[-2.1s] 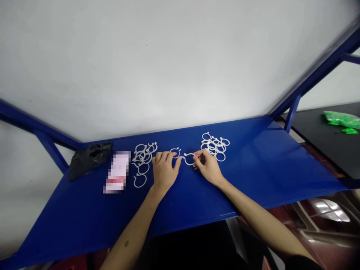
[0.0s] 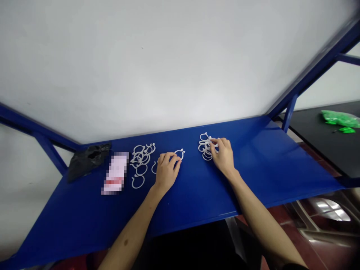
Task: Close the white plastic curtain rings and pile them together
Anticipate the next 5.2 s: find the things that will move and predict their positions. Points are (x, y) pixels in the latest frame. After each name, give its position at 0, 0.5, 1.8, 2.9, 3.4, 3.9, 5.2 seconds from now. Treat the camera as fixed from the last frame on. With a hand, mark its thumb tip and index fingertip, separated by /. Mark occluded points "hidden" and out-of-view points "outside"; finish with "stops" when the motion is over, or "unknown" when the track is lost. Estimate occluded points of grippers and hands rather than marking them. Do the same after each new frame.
white plastic curtain ring: (178, 155) (185, 159) (189, 158) hidden hidden hidden hidden
white plastic curtain ring: (156, 168) (156, 168) (156, 168) (172, 162) (183, 162) (185, 165) (216, 135)
left hand: (179, 160)/(181, 160) (185, 164)/(185, 163) (182, 164)/(185, 154) (169, 158)/(167, 163) (180, 159)/(181, 155) (182, 162)/(185, 158) (159, 152)/(160, 150)
right hand: (211, 143)/(210, 141) (191, 160)/(187, 159) (193, 158)/(189, 157) unknown

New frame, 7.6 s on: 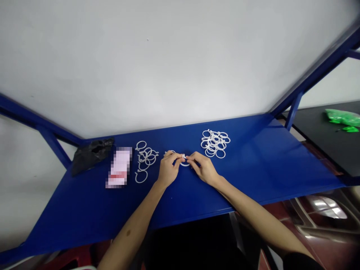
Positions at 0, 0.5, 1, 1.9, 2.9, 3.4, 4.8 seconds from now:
white plastic curtain ring: (184, 160) (185, 162) (209, 137) hidden hidden hidden hidden
white plastic curtain ring: (170, 154) (170, 154) (172, 155) (178, 160) (181, 157) (184, 158) (228, 143)
left hand: (181, 156)/(184, 158) (183, 158)/(184, 161) (178, 158)/(174, 150) (182, 163)/(181, 151) (182, 154)/(184, 151) (182, 156)/(187, 151) (159, 153)/(157, 147)
right hand: (188, 161)/(186, 162) (189, 163)/(184, 165) (207, 136)/(206, 135) (185, 164)/(178, 163) (186, 158)/(185, 157) (188, 157)/(185, 156) (226, 142)/(225, 141)

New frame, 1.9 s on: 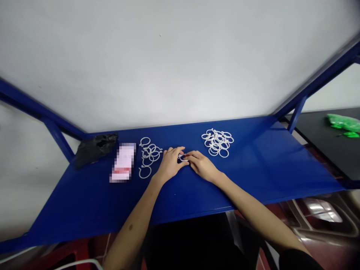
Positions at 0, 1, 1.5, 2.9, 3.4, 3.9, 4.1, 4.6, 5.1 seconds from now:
white plastic curtain ring: (183, 157) (187, 155) (190, 155) (233, 142) hidden hidden hidden hidden hidden
white plastic curtain ring: hidden hidden hidden hidden (168, 150) (182, 154) (184, 155) (188, 157) (207, 147)
white plastic curtain ring: hidden hidden hidden hidden hidden (160, 152) (160, 152) (160, 152) (169, 152)
left hand: (186, 160)/(185, 149) (187, 151)/(189, 148) (188, 154)/(192, 149) (164, 150)/(161, 144) (168, 148)/(169, 145) (181, 150)/(182, 145) (184, 150)/(185, 148) (188, 153)/(189, 154) (168, 150)/(166, 145)
right hand: (189, 161)/(182, 160) (191, 155)/(190, 154) (194, 155)/(190, 154) (230, 141)/(229, 141) (237, 141)/(235, 143) (188, 155)/(186, 150) (189, 156)/(188, 155) (193, 159)/(187, 159) (211, 143)/(206, 141)

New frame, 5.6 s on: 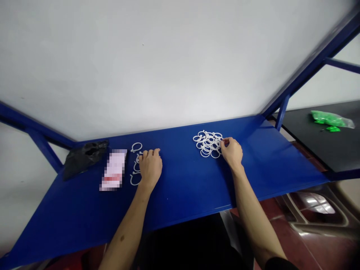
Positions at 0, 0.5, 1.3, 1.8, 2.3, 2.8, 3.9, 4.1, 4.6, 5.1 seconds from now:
white plastic curtain ring: (167, 155) (176, 154) (180, 155) (181, 155) (190, 146) (222, 143) hidden hidden hidden hidden
white plastic curtain ring: (151, 163) (151, 163) (151, 163) (151, 163) (155, 162) (159, 162) (181, 160) (181, 160) (200, 145) (221, 145)
left hand: (159, 156)/(161, 150) (171, 152)/(173, 148) (176, 153)/(177, 149) (177, 154)/(178, 150) (165, 155)/(168, 148) (159, 157)/(161, 152) (181, 156)/(181, 153) (181, 158)/(181, 157) (164, 151)/(162, 146) (147, 151)/(146, 147)
right hand: (222, 141)/(223, 142) (197, 150)/(198, 140) (188, 159)/(185, 153) (189, 157)/(184, 155) (196, 148)/(193, 148) (221, 139)/(221, 139) (185, 160)/(183, 156) (185, 161)/(183, 162) (200, 146)/(195, 145) (222, 143)/(221, 143)

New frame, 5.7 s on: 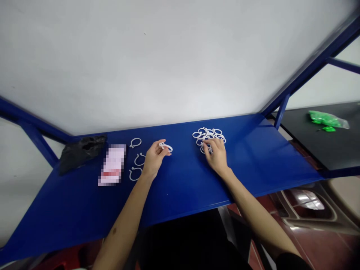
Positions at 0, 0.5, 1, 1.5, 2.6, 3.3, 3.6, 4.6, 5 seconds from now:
white plastic curtain ring: (166, 148) (179, 151) (179, 156) (217, 134) (218, 139) (219, 140) (220, 140) hidden hidden
white plastic curtain ring: (136, 143) (136, 143) (136, 143) (135, 142) (169, 147) (173, 148) (174, 147) (179, 148) (180, 153)
left hand: (168, 148)/(165, 140) (177, 152)/(177, 146) (177, 154)/(181, 153) (148, 145)/(143, 139) (169, 151)/(170, 153) (174, 153)/(171, 152) (175, 153)/(171, 152) (180, 154)/(175, 152) (178, 151)/(179, 145)
right hand: (205, 145)/(204, 142) (183, 150)/(182, 147) (184, 157)/(182, 159) (213, 132)/(210, 134) (212, 139)/(215, 135) (218, 138)/(216, 137) (218, 137)/(216, 137) (191, 147)/(191, 143) (184, 153)/(181, 152)

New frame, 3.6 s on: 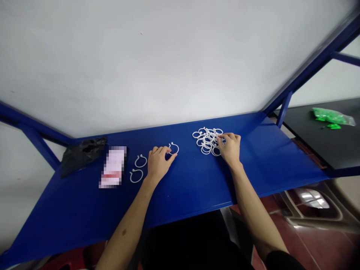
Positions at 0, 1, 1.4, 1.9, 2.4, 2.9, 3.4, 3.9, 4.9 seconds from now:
white plastic curtain ring: (174, 149) (179, 149) (180, 153) (182, 158) (196, 148) (209, 130) hidden hidden hidden
white plastic curtain ring: (141, 161) (141, 161) (141, 161) (141, 161) (141, 161) (145, 158) (149, 154) (178, 156) (182, 156)
left hand: (175, 154)/(171, 153) (181, 155)/(176, 153) (178, 152)/(179, 146) (178, 157)/(182, 150) unknown
right hand: (218, 137)/(217, 137) (192, 148)/(192, 144) (185, 154)/(182, 153) (186, 161)/(179, 160) (196, 147)/(191, 146) (208, 127)/(206, 129) (187, 151)/(184, 148) (183, 156)/(181, 154) (185, 156)/(182, 156)

